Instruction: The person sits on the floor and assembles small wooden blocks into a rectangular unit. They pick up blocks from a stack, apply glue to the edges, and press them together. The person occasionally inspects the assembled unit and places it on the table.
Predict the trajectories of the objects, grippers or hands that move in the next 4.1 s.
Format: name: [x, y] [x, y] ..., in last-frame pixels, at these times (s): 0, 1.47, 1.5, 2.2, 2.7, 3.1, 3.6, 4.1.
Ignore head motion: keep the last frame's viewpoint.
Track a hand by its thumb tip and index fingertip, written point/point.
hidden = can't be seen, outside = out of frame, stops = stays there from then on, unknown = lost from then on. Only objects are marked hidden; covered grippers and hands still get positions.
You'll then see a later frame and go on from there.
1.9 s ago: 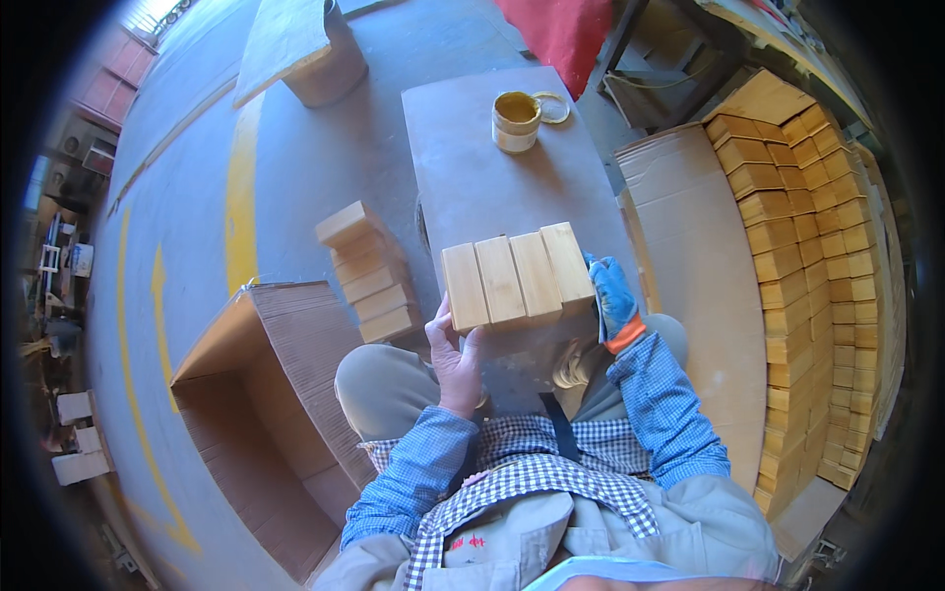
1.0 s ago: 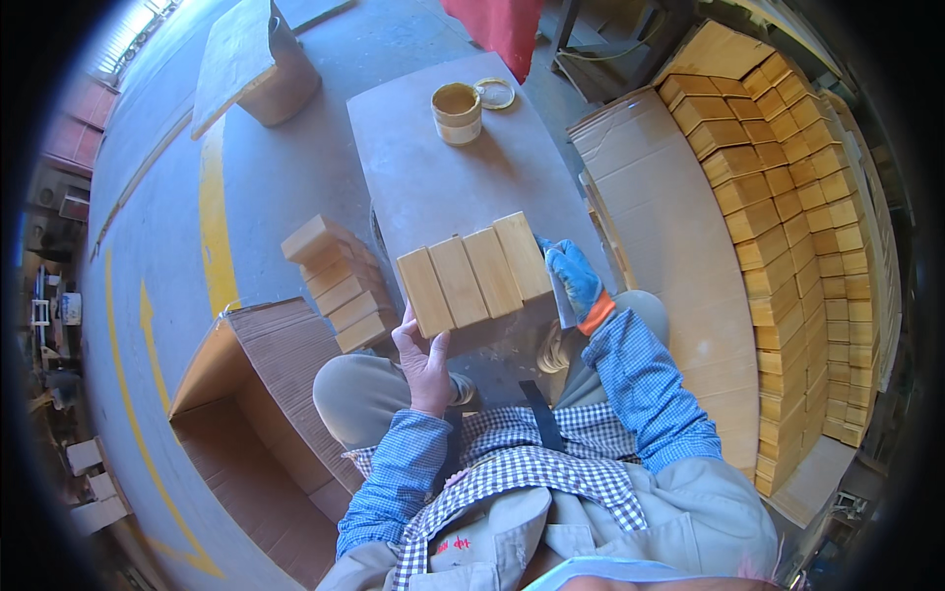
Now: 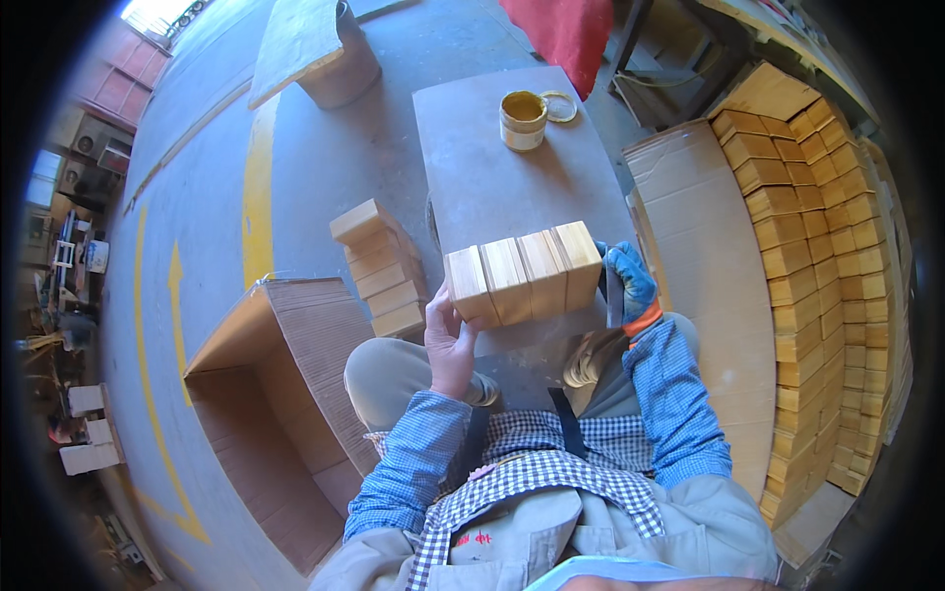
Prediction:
pair of wooden blocks: [560, 270] [566, 288] [567, 288] [554, 274] [560, 279] [560, 284] [563, 289] [558, 271]
left hand: [480, 318]/[459, 293] [452, 312]/[460, 301] [453, 310]/[462, 300] [452, 301]/[452, 283] [456, 304]/[458, 287] [453, 306]/[458, 288] [456, 307]/[462, 293] [455, 295]/[456, 277]
right hand: [611, 254]/[616, 263] [596, 265]/[597, 274] [595, 265]/[596, 274] [583, 246]/[586, 253] [585, 253]/[585, 254] [585, 264]/[582, 258] [588, 265]/[598, 275] [589, 250]/[597, 263]

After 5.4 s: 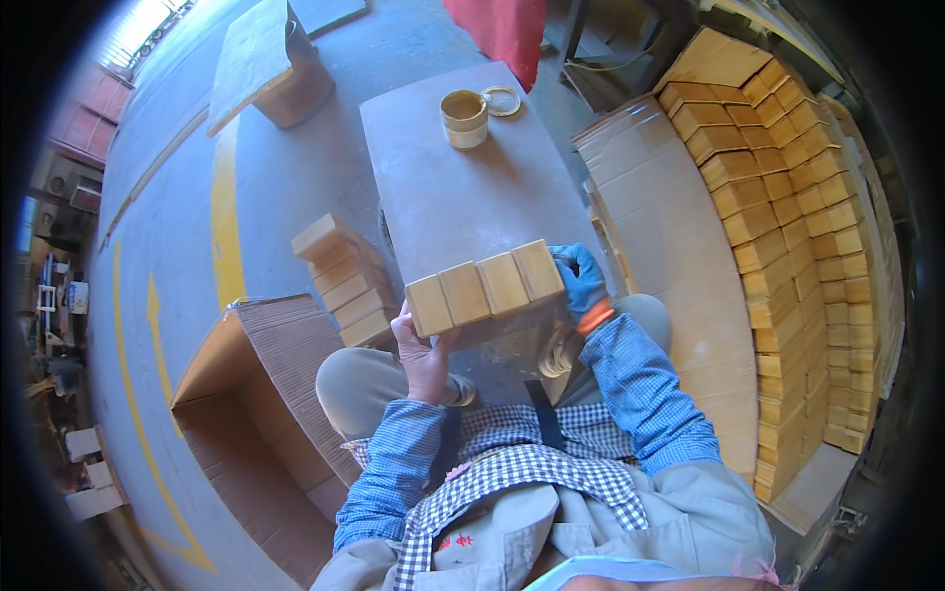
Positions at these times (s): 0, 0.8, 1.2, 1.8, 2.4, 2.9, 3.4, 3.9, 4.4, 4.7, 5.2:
wooden block: [428, 306] [429, 270] [424, 216] [458, 286] [463, 291] [464, 291] [464, 289] [466, 290] [465, 290] [465, 289] [455, 288]
wooden block: [465, 294] [460, 253] [455, 207] [441, 186] stops
pair of wooden blocks: [521, 276] [515, 236] [504, 196] [486, 176] stops
folded sandpaper strip: hidden hidden hidden [537, 313] [512, 343] [505, 327] [498, 310] [518, 349] [519, 346] [494, 298] [516, 320]
left hand: [456, 327]/[423, 319] [455, 291]/[421, 281] [435, 218]/[411, 215] [470, 311]/[444, 280] [449, 276]/[430, 255] [451, 276]/[434, 256] [450, 273]/[436, 254] [451, 274]/[439, 257] [450, 272]/[437, 256] [447, 271]/[436, 254] [441, 307]/[416, 295]
right hand: [551, 258]/[555, 262] [550, 222]/[553, 226] [534, 166]/[541, 173] [529, 269]/[529, 268] [496, 313]/[501, 317] [470, 247]/[478, 251] [477, 267]/[487, 272] [485, 301]/[492, 305] [487, 307]/[494, 311] [471, 261]/[478, 265] [503, 285]/[503, 286]

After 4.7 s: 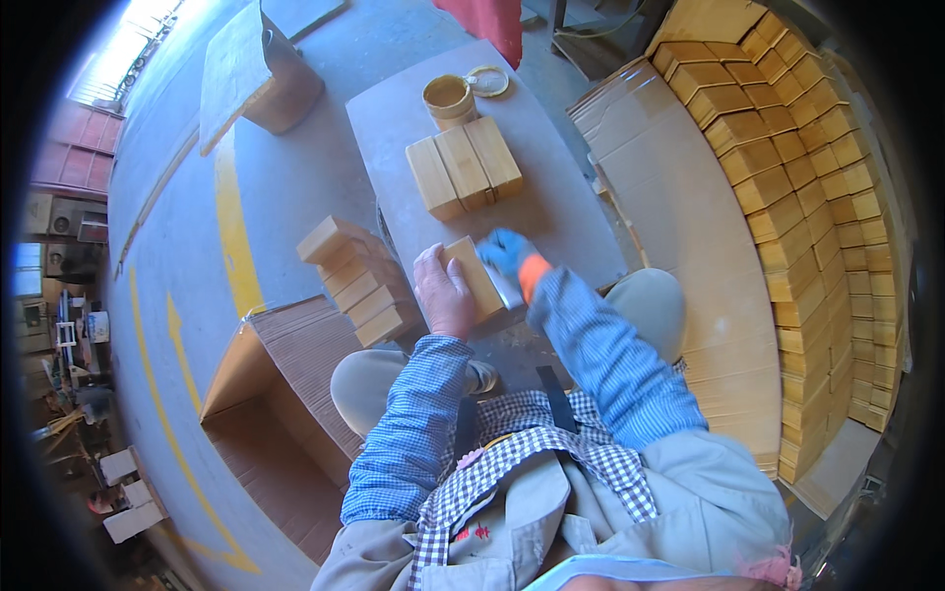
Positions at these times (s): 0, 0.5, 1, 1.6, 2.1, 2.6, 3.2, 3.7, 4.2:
folded sandpaper strip: [503, 284] [527, 305] [515, 302] [511, 284] [532, 313] [534, 364] [531, 332] [514, 308] [497, 284]
left hand: [451, 262]/[438, 246] [449, 300]/[423, 289] [468, 269]/[461, 257] [465, 266]/[460, 259] [465, 264]/[460, 257] [463, 265]/[454, 251] [457, 268]/[440, 247] stops
right hand: [476, 249]/[484, 252] [510, 270]/[511, 272] [495, 249]/[504, 256] [492, 261]/[498, 267] [495, 278]/[497, 279] [502, 324]/[508, 326] [511, 299]/[517, 301] [480, 245]/[487, 248] [479, 252]/[488, 256]

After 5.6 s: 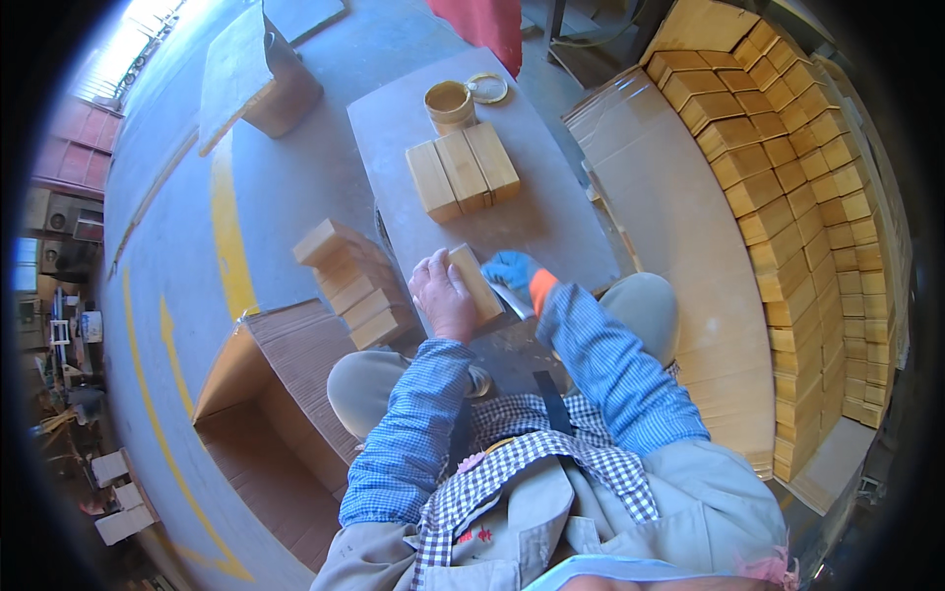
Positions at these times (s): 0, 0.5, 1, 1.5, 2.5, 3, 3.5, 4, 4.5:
wooden block: [468, 287] [470, 286] [460, 286] [466, 282] [465, 281] [433, 287] [332, 269] [322, 262] [322, 262]
wooden block: [431, 180] [431, 180] [431, 180] [431, 180] [431, 180] [431, 180] [431, 180] [431, 180] [421, 241]
folded sandpaper strip: [511, 298] [495, 276] [522, 307] [511, 333] [505, 286] [545, 323] [547, 327] [539, 330] [534, 327]
left hand: [451, 268]/[443, 252] [451, 268]/[444, 254] [441, 293]/[417, 280] [462, 270]/[457, 263] [460, 266]/[455, 262] [449, 306]/[416, 266] [310, 269]/[330, 271] [399, 192]/[371, 194] [447, 257]/[403, 234]
right hand: [485, 275]/[486, 282] [470, 253]/[473, 257] [501, 278]/[504, 281] [497, 274]/[507, 282] [487, 260]/[492, 267] [531, 292]/[535, 299] [535, 295]/[542, 305] [528, 300]/[532, 307] [526, 295]/[529, 304]

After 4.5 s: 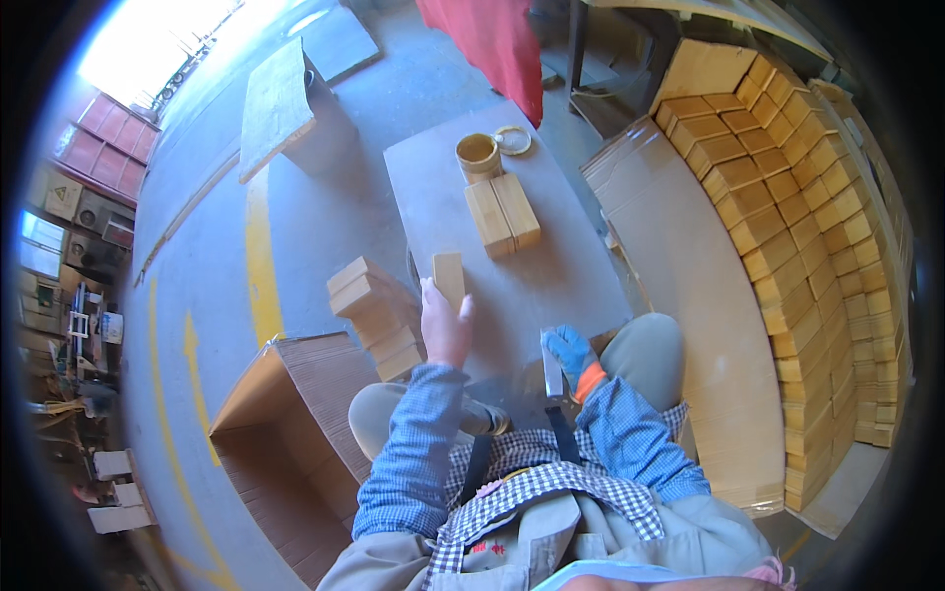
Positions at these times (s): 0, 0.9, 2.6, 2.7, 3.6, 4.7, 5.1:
wooden block: [449, 281] [503, 320] [505, 317] [506, 317] [506, 317] [494, 320] [493, 320]
folded sandpaper strip: [551, 366] [541, 378] [549, 382] [550, 384] [554, 409] [539, 368] [545, 365]
left hand: [472, 298]/[433, 274] [497, 302]/[485, 282] [490, 302]/[484, 288] [490, 302]/[484, 288] [490, 298]/[483, 285] [488, 310]/[483, 305] [486, 309]/[482, 305]
right hand: [544, 336]/[547, 344] [532, 341]/[541, 350] [511, 337]/[519, 343] [512, 335]/[519, 340] [527, 363]/[534, 368] [519, 317]/[528, 322] [514, 318]/[523, 326]

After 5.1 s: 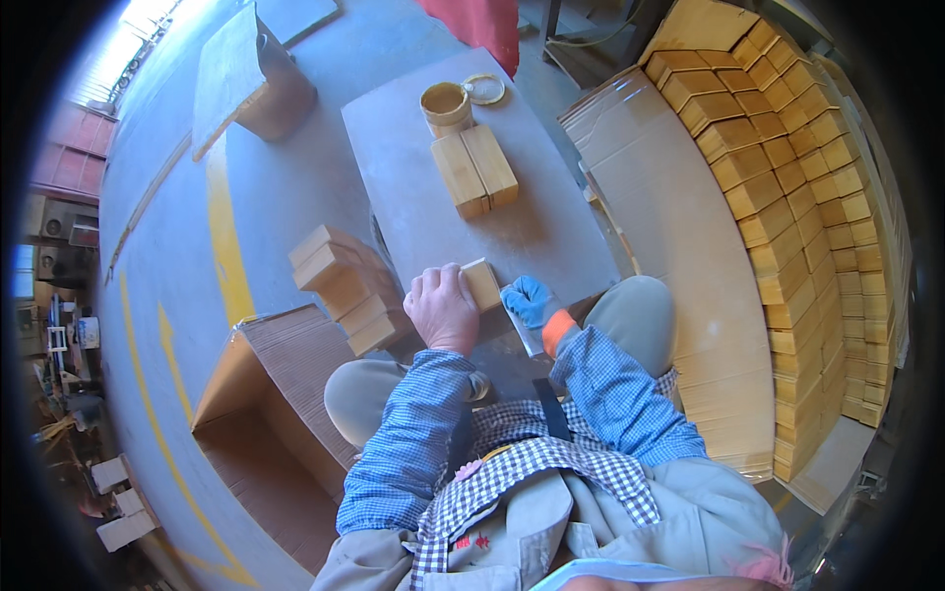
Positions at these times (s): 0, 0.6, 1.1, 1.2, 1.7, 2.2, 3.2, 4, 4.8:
folded sandpaper strip: [526, 329] [507, 290] [504, 328] [508, 312] [515, 359] [509, 333] [525, 349] [519, 337] [518, 339]
left hand: [460, 274]/[456, 269] [459, 273]/[455, 269] [454, 305]/[431, 279] [459, 307]/[428, 280] [456, 278]/[442, 256] [453, 275]/[441, 253] [452, 273]/[442, 255] [452, 269]/[442, 252] [467, 282]/[458, 268]
right hand: [491, 280]/[500, 289] [485, 262]/[492, 270] [490, 296]/[494, 297] [489, 283]/[491, 285] [501, 320]/[508, 326] [483, 278]/[492, 282] [490, 306]/[496, 313] [486, 304]/[497, 309] [503, 292]/[508, 296]

